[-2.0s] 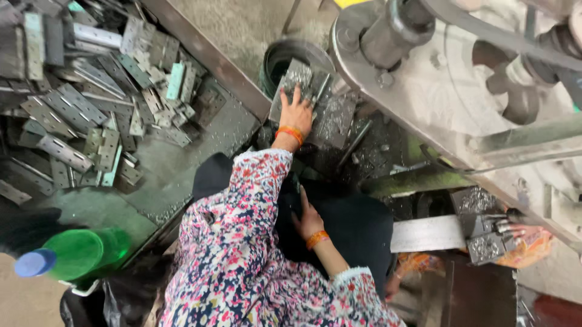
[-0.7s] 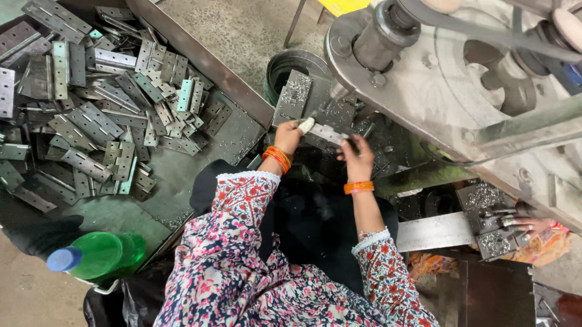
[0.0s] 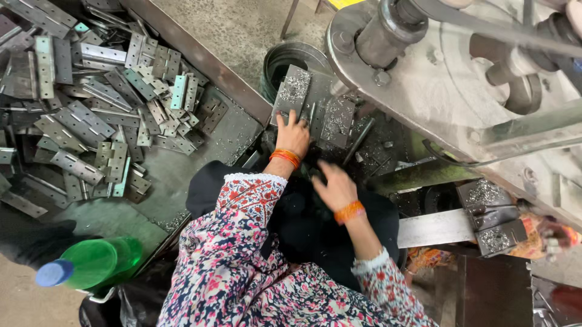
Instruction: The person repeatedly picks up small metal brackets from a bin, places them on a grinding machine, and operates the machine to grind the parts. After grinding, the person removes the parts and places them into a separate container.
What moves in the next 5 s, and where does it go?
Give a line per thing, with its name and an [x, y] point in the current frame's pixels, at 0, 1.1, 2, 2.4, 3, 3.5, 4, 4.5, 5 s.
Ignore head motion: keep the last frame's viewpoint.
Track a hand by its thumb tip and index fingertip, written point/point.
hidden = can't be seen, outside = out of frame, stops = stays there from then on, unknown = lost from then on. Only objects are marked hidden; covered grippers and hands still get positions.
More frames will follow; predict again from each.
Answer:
steel butt hinge: [311, 115] [318, 105] [321, 89] [326, 95] stops
bent machine lever with dark grip: hidden [307, 187] [303, 190] [317, 190] [309, 192] [314, 195] [325, 200] [322, 195] [319, 193]
left hand: [306, 135]/[304, 129] [310, 125]/[308, 122] [316, 117]/[313, 106] [296, 101]/[288, 89] [203, 120]/[183, 108] [145, 90]/[133, 72] [168, 80]/[153, 70] [198, 117]/[193, 113] [176, 133]/[166, 120]
right hand: [315, 179]/[321, 163] [303, 218]/[314, 187] [300, 217]/[310, 188] [314, 209]/[321, 182] [309, 211]/[314, 181] [313, 214]/[317, 182] [325, 220]/[327, 188] [323, 215]/[325, 184] [319, 211]/[322, 180]

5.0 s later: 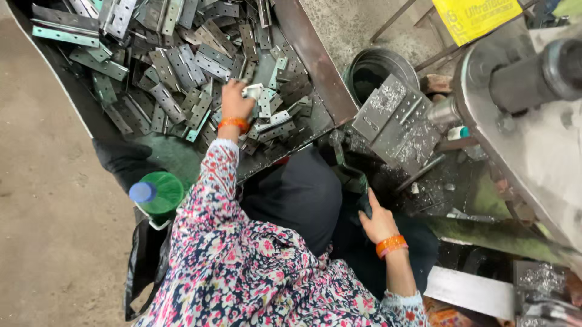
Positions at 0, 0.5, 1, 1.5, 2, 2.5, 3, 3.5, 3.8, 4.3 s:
steel butt hinge: hidden [280, 128] [367, 123] [387, 129] [392, 120] [396, 119] [395, 116] [398, 113] [400, 108] [399, 107]
bent machine lever with dark grip: [365, 196] [363, 194] [362, 191] [362, 192] [361, 191] [357, 197] [352, 197] [349, 197] [359, 192] [358, 192]
left hand: [253, 96]/[249, 81] [280, 141]/[280, 125] [372, 131]/[369, 114] [375, 154]/[376, 148] [372, 142]/[370, 137] [379, 142]/[378, 134] [379, 134]/[377, 129] [380, 131]/[380, 124] [381, 130]/[382, 120] [379, 130]/[384, 117]
right hand: [360, 213]/[371, 186] [359, 213]/[370, 187] [354, 212]/[367, 186] [357, 211]/[368, 184] [354, 210]/[370, 184] [344, 213]/[365, 188] [341, 217]/[361, 193] [335, 216]/[356, 194] [351, 209]/[365, 187] [349, 210]/[364, 187]

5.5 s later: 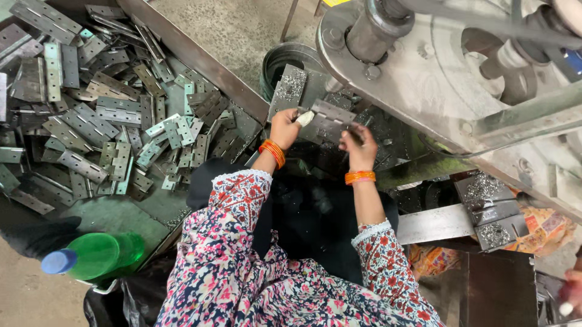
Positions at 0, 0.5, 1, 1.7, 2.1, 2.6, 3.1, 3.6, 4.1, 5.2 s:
steel butt hinge: [329, 120] [306, 121] [309, 113] [311, 106] [313, 99] [314, 95] [315, 88] [319, 84] stops
steel butt hinge: [185, 131] [185, 131] [185, 131] [185, 131] [185, 131] [185, 131] [185, 131] [185, 131] [175, 131] [314, 116]
bent machine lever with dark grip: hidden hidden [314, 175] [306, 188] [303, 189] [303, 190] [309, 182] [315, 183] [309, 179] [312, 177]
left hand: [305, 120]/[308, 116] [298, 125]/[297, 113] [308, 138]/[303, 125] [303, 127]/[303, 120] [305, 120]/[304, 114] [306, 115]/[306, 109] [310, 114]/[307, 104] [304, 109]/[298, 94] [180, 142]/[163, 132] [312, 147]/[319, 136]
right hand: [344, 133]/[352, 123] [309, 146]/[309, 132] [308, 194]/[318, 169] [301, 213]/[313, 185] [300, 209]/[311, 181] [302, 210]/[311, 182] [306, 201]/[314, 174] [312, 196]/[319, 172] [309, 193]/[315, 171] [308, 189]/[314, 169]

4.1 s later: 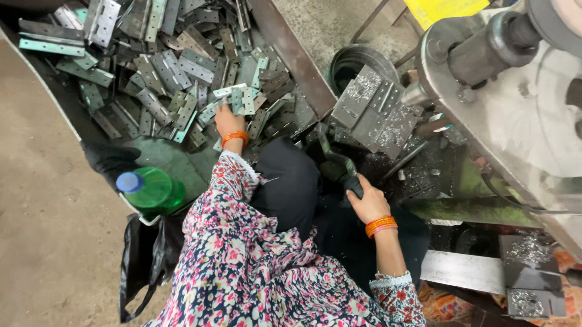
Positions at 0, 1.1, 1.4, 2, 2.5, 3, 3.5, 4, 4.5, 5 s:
steel butt hinge: [236, 102] [374, 120] [372, 113] [378, 108] [378, 103] [382, 99] [384, 95] [384, 96] [375, 103] [364, 124]
bent machine lever with dark grip: [352, 180] [355, 178] [355, 177] [346, 189] [342, 188] [342, 189] [345, 188] [339, 190] [346, 182] [349, 181]
left hand: [237, 114]/[225, 100] [360, 151]/[370, 142] [357, 134]/[356, 127] [362, 127]/[360, 123] [363, 122]/[363, 116] [365, 120]/[364, 115] [367, 118]/[366, 108] [367, 116]/[370, 105] [360, 125]/[361, 114] [347, 144]/[351, 134]
right hand: [348, 192]/[358, 174] [348, 189]/[358, 172] [347, 190]/[362, 169] [337, 207]/[356, 184] [333, 208]/[351, 184] [333, 206]/[351, 183] [337, 200]/[352, 179] [329, 206]/[347, 184] [340, 198]/[354, 176] [342, 196]/[356, 172]

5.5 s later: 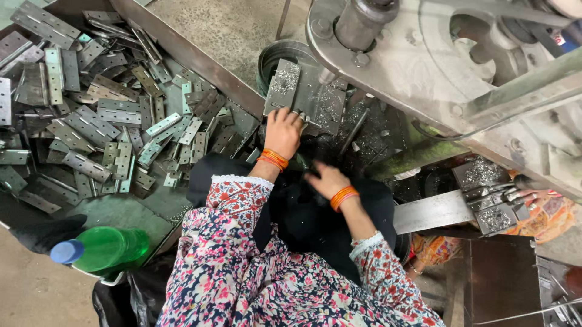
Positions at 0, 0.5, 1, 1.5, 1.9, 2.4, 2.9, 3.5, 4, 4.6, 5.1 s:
steel butt hinge: [300, 118] [324, 115] [306, 106] [306, 101] [306, 94] [307, 86] [308, 79] stops
bent machine lever with dark grip: [311, 170] [309, 176] [307, 181] [305, 186] [307, 181] [310, 176] stops
left hand: [298, 129]/[299, 121] [299, 114]/[295, 102] [300, 125]/[298, 120] [300, 121]/[298, 118] [302, 113]/[301, 109] [302, 104]/[302, 100] [306, 105]/[304, 97] [292, 108]/[285, 95] [198, 154]/[190, 141] [196, 126]/[193, 124] [199, 125]/[199, 127]
right hand: [307, 177]/[316, 161] [334, 127]/[338, 118] [308, 160]/[316, 139] [299, 202]/[309, 178] [303, 204]/[312, 175] [308, 196]/[315, 166] [309, 191]/[314, 163] [310, 190]/[315, 165] [306, 186]/[311, 162] [308, 188]/[312, 163] [308, 191]/[312, 165]

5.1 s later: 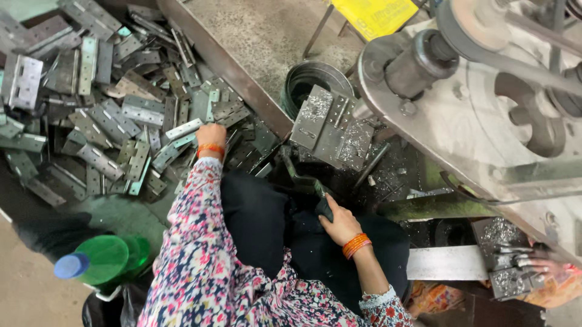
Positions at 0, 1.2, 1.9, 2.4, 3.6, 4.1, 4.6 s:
steel butt hinge: [218, 128] [326, 140] [335, 124] [332, 118] [338, 114] stops
left hand: [217, 131]/[217, 132] [320, 161]/[317, 148] [327, 147]/[322, 140] [323, 137]/[322, 132] [326, 135]/[325, 128] stops
right hand: [320, 218]/[328, 192] [317, 216]/[324, 190] [308, 230]/[323, 202] [306, 228]/[321, 202] [313, 225]/[324, 199] stops

